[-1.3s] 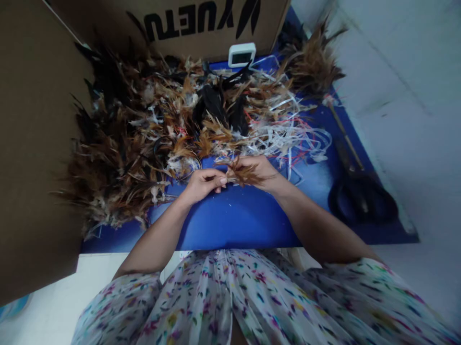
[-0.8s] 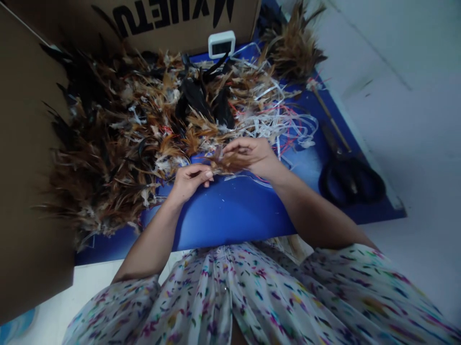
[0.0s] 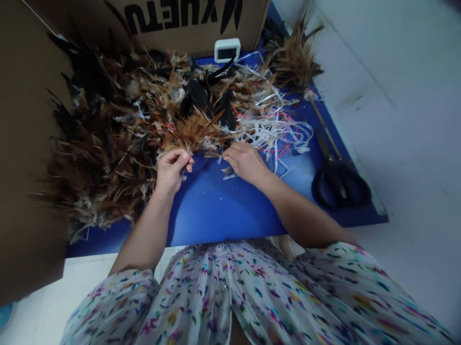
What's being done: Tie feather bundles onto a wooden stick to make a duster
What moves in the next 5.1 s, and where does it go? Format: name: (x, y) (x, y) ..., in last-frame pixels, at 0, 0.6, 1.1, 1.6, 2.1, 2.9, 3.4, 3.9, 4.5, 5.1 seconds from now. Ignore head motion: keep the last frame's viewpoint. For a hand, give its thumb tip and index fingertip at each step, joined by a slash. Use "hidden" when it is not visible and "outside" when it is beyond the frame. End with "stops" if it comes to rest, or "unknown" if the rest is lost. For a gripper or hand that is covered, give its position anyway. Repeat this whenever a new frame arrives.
small brown feather bundle: (194, 134) (200, 136) (204, 139) (211, 143) (229, 163) (230, 165) (229, 166) (229, 164) (195, 132) (198, 131)
left hand: (191, 155)/(188, 157) (200, 159)/(197, 162) (204, 160)/(202, 162) (207, 164)/(204, 167) (217, 174)/(213, 178) (217, 173)/(212, 178) (217, 172)/(212, 177) (214, 172)/(213, 176) (191, 155)/(186, 157) (195, 155)/(190, 157)
right hand: (224, 155)/(222, 159) (219, 161)/(221, 156) (212, 170)/(211, 167) (219, 157)/(219, 158) (218, 169)/(222, 163) (216, 174)/(222, 171) (218, 174)/(221, 172) (222, 175)/(221, 168) (241, 148)/(235, 152) (231, 159)/(232, 163)

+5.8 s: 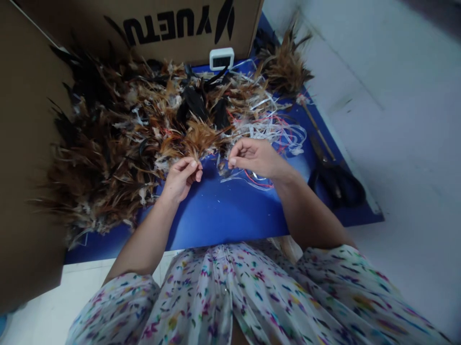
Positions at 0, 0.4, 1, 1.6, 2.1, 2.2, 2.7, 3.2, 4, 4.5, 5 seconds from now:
small brown feather bundle: (200, 140) (202, 143) (205, 146) (214, 151) (214, 150) (215, 151) (217, 151) (217, 151) (205, 145) (200, 140) (192, 137)
small metal blade tool: hidden hidden hidden (225, 170) (231, 167) (231, 166) (230, 167) (228, 168) (221, 175) (265, 151) (258, 159)
left hand: (200, 163)/(195, 167) (204, 166)/(199, 168) (208, 164)/(201, 169) (209, 168)/(207, 168) (208, 165)/(207, 166) (209, 166)/(208, 167) (210, 166)/(209, 169) (210, 166)/(210, 169) (202, 163)/(200, 168) (198, 163)/(192, 165) (193, 153)/(186, 160)
right hand: (226, 163)/(233, 159) (226, 160)/(231, 151) (225, 160)/(229, 153) (210, 171)/(210, 171) (214, 165)/(215, 168) (216, 163)/(216, 167) (214, 163)/(216, 168) (213, 163)/(215, 169) (209, 173)/(208, 173) (251, 153)/(248, 156) (256, 160)/(244, 162)

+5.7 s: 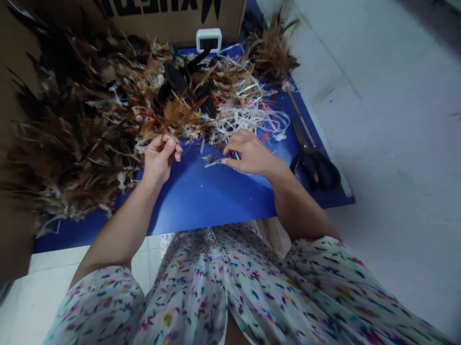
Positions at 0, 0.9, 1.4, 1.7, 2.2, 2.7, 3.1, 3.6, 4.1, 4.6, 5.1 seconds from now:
small brown feather bundle: (176, 118) (180, 119) (182, 118) (183, 118) (183, 118) (184, 119) (185, 119) (185, 119) (186, 119) (185, 119) (222, 107)
tangle of white and red strings: (246, 124) (247, 120) (243, 128) (245, 127) (249, 129) (249, 129) (244, 129) (241, 132) (245, 130) (245, 131) (252, 134)
small metal blade tool: (235, 154) (235, 144) (268, 123) (282, 116) (315, 99) (313, 114) (260, 130) (257, 129) hidden hidden hidden
left hand: (177, 139)/(173, 145) (180, 141)/(174, 146) (181, 141)/(175, 147) (182, 142)/(176, 146) (182, 143)/(177, 146) (183, 143)/(177, 147) (184, 143)/(177, 148) (185, 144)/(178, 148) (186, 144)/(179, 148) (187, 145)/(180, 148) (219, 132)/(209, 136)
right hand: (224, 159)/(225, 157) (228, 145)/(227, 145) (252, 124)/(255, 127) (271, 103)/(269, 113) (332, 82)/(310, 86) (327, 83)/(301, 108) (250, 129)/(249, 134) (248, 129)/(247, 132) (267, 107)/(272, 115) (248, 123)/(253, 117) (237, 132)/(242, 130)

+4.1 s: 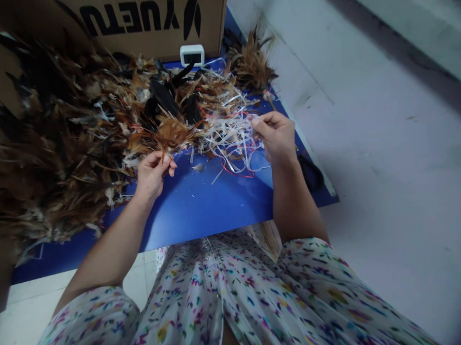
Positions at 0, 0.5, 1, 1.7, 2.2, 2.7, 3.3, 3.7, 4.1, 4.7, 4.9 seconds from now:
small brown feather bundle: (173, 133) (172, 133) (207, 121) (213, 120) stops
tangle of white and red strings: (232, 140) (230, 142) (236, 144) (238, 144) (235, 143) (236, 142) (239, 146) (238, 147) (234, 147) (233, 146) (234, 142)
small metal blade tool: hidden hidden hidden hidden hidden hidden (232, 145) (232, 144) (249, 134) (250, 133) (260, 126)
left hand: (174, 158)/(168, 161) (175, 158)/(169, 161) (205, 145)/(196, 148) (213, 140)/(206, 145) (212, 140)/(205, 147) (211, 141)/(205, 147) (211, 142)/(206, 148) (211, 142)/(206, 147) (212, 143)/(206, 148) (211, 143)/(205, 147) (210, 140)/(203, 147)
right hand: (250, 118)/(255, 125) (232, 134)/(237, 128) (223, 143)/(228, 140) (229, 132)/(235, 137) (239, 127)/(245, 126) (248, 121)/(252, 124) (220, 141)/(219, 146) (223, 141)/(222, 146) (237, 129)/(236, 135) (242, 131)/(238, 132) (250, 121)/(247, 126)

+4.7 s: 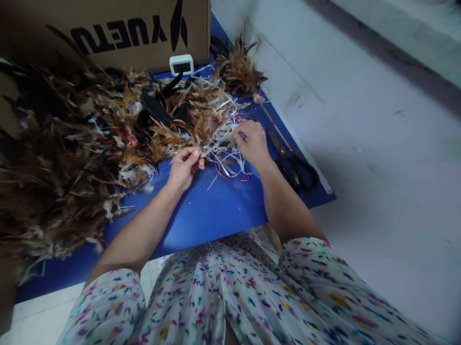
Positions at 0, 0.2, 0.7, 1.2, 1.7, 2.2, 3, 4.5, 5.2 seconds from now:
small metal blade tool: (243, 137) (252, 130) hidden hidden hidden hidden hidden hidden hidden
right hand: (235, 136)/(231, 136) (241, 126)/(239, 131) (258, 112)/(249, 125) (254, 118)/(248, 141) (225, 138)/(219, 136) (244, 119)/(244, 119) (248, 122)/(252, 114) (221, 138)/(220, 136) (248, 115)/(248, 117)

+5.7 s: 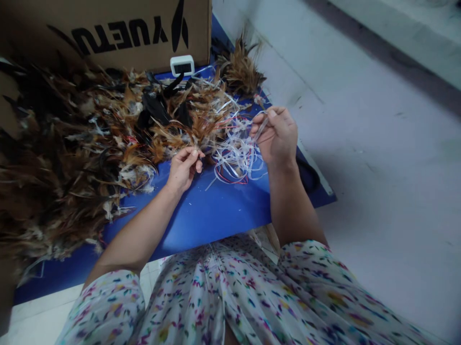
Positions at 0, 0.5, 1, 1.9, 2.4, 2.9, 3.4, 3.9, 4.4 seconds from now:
small brown feather bundle: (202, 129) (202, 129) (215, 140) (202, 131) (200, 130) (196, 128) (190, 123) (187, 120) (186, 120)
tangle of white and red strings: (235, 152) (233, 153) (236, 163) (231, 158) (236, 154) (233, 156) stops
small metal blade tool: (261, 128) (256, 137) hidden hidden hidden hidden hidden hidden hidden
left hand: (201, 147)/(197, 155) (201, 151)/(197, 155) (209, 159)/(206, 160) (204, 150)/(198, 155) (202, 149)/(195, 154) (200, 147)/(193, 154) (195, 146)/(187, 153) stops
right hand: (271, 110)/(258, 113) (257, 121)/(253, 128) (221, 155)/(224, 155) (228, 149)/(228, 152) (253, 118)/(253, 124) (254, 116)/(248, 134) (241, 119)/(235, 116) (235, 116)/(232, 117) (236, 103)/(240, 102)

